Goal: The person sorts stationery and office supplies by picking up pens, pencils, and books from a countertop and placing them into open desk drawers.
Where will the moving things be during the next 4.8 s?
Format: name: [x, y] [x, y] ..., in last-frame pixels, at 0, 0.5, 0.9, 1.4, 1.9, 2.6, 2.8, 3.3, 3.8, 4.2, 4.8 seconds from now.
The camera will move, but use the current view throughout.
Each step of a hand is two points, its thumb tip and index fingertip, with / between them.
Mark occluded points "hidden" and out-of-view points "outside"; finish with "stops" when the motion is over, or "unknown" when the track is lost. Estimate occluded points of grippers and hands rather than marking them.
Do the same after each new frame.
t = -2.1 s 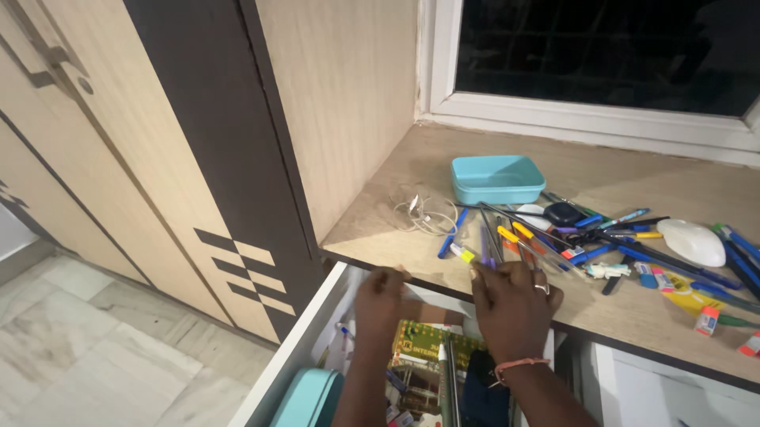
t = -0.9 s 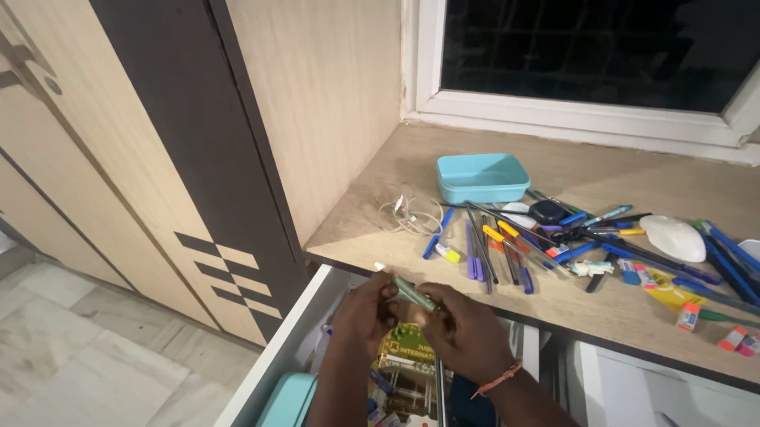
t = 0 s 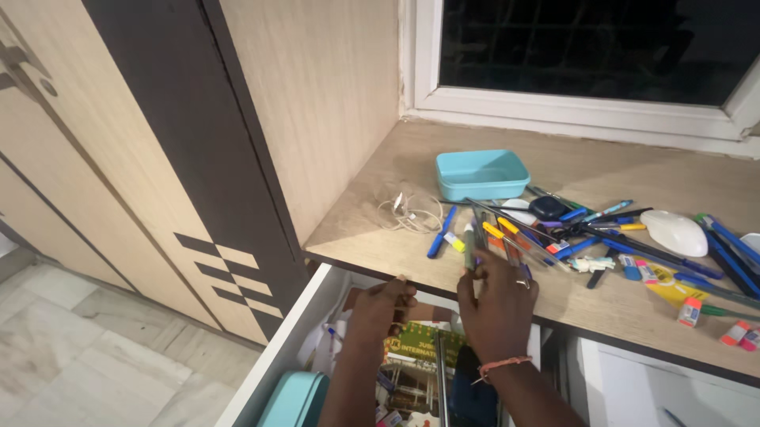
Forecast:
dark grey pencil: hidden hidden hidden hidden hidden [427, 325] [451, 299] [551, 238] [568, 259] stops
silver striped pencil: [439, 377] [439, 377] [439, 377] [437, 374] [434, 371] [445, 317] [430, 295] [454, 289] [470, 284] [454, 280] [548, 231]
left hand: [401, 279]/[411, 296] [437, 310]/[430, 334] [434, 355]/[430, 359] [443, 365]/[430, 358] [430, 339]/[426, 341] [419, 280]/[426, 290] [417, 261]/[415, 268] [434, 267]/[438, 274] [450, 274]/[451, 272] [444, 272]/[445, 268] [429, 266]/[438, 270]
right hand: [466, 276]/[476, 256] [472, 282]/[464, 269] [476, 281]/[467, 271] [464, 298]/[455, 293] [463, 301]/[454, 299] [455, 302]/[452, 296] [461, 313]/[458, 290] [564, 267]/[559, 243] [548, 277]/[542, 256] [483, 321]/[478, 298] [584, 254]/[585, 247]

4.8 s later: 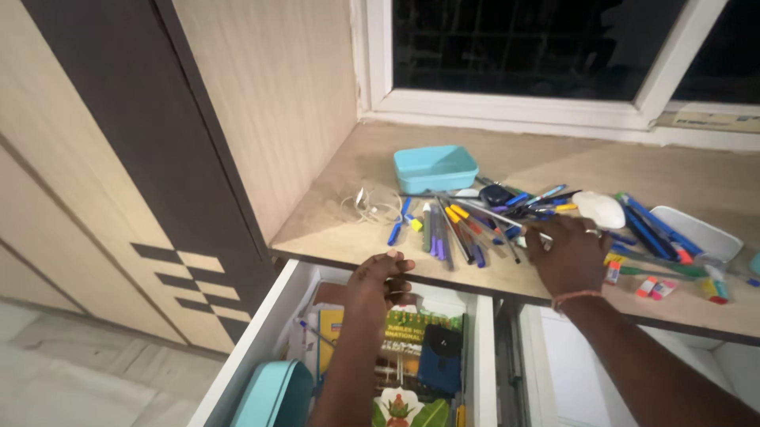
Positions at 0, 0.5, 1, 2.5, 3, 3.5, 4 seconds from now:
clear pen with blue cap: [315, 333] hidden hidden [409, 217] [420, 219] [420, 234] [420, 234]
small teal plastic tub: [275, 396] [275, 396] [275, 396] [275, 396] [275, 396] [303, 401] [335, 340]
left hand: [390, 256]/[400, 260] [326, 312]/[326, 311] [323, 325]/[321, 324] [382, 232]/[384, 237] [394, 227]/[393, 222] [303, 385]/[286, 359] [287, 326]/[270, 336]
right hand: [527, 235]/[528, 229] [522, 234]/[527, 225] [523, 237]/[530, 235] [505, 246]/[521, 219] stops

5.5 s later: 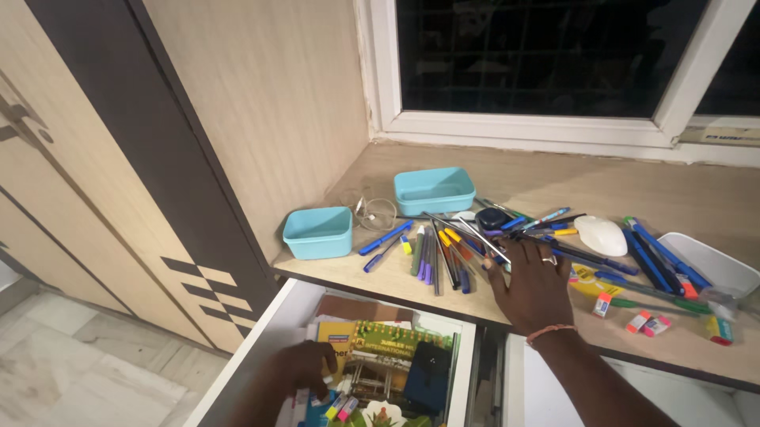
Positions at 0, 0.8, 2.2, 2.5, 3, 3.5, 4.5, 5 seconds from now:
blue and white erasers: [323, 402] [336, 380] [399, 249] stops
pink and yellow erasers: [342, 408] [342, 408] [342, 408] [342, 408] [342, 408] [362, 357] [399, 267] [391, 261]
left hand: [321, 401]/[333, 366] [336, 391]/[333, 359] [390, 250]/[383, 235] [383, 254]/[379, 243] [365, 382]/[356, 364] [350, 402]/[356, 381] [401, 276]/[405, 269] [412, 291]/[398, 298]

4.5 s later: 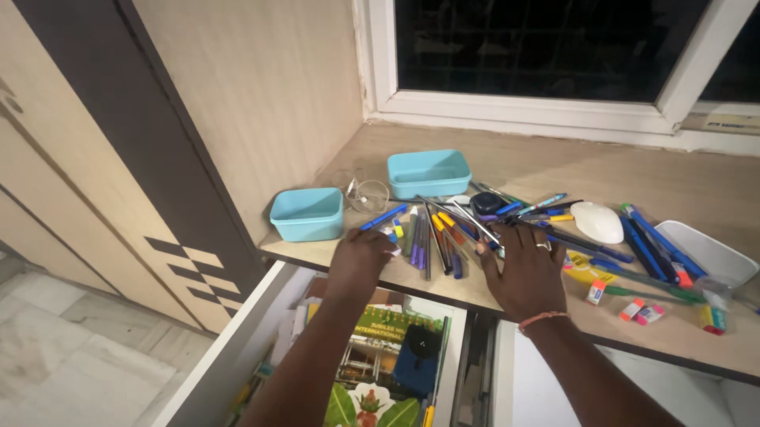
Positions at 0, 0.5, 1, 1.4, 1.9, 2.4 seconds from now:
flat black and blue case: [417, 358] [417, 358] [423, 348] [426, 350] [412, 350] [329, 283]
left hand: [392, 257]/[396, 251] [403, 272]/[388, 279] [430, 369]/[403, 344] [418, 346]/[400, 339] [405, 349]/[399, 329] [315, 280]/[313, 275]

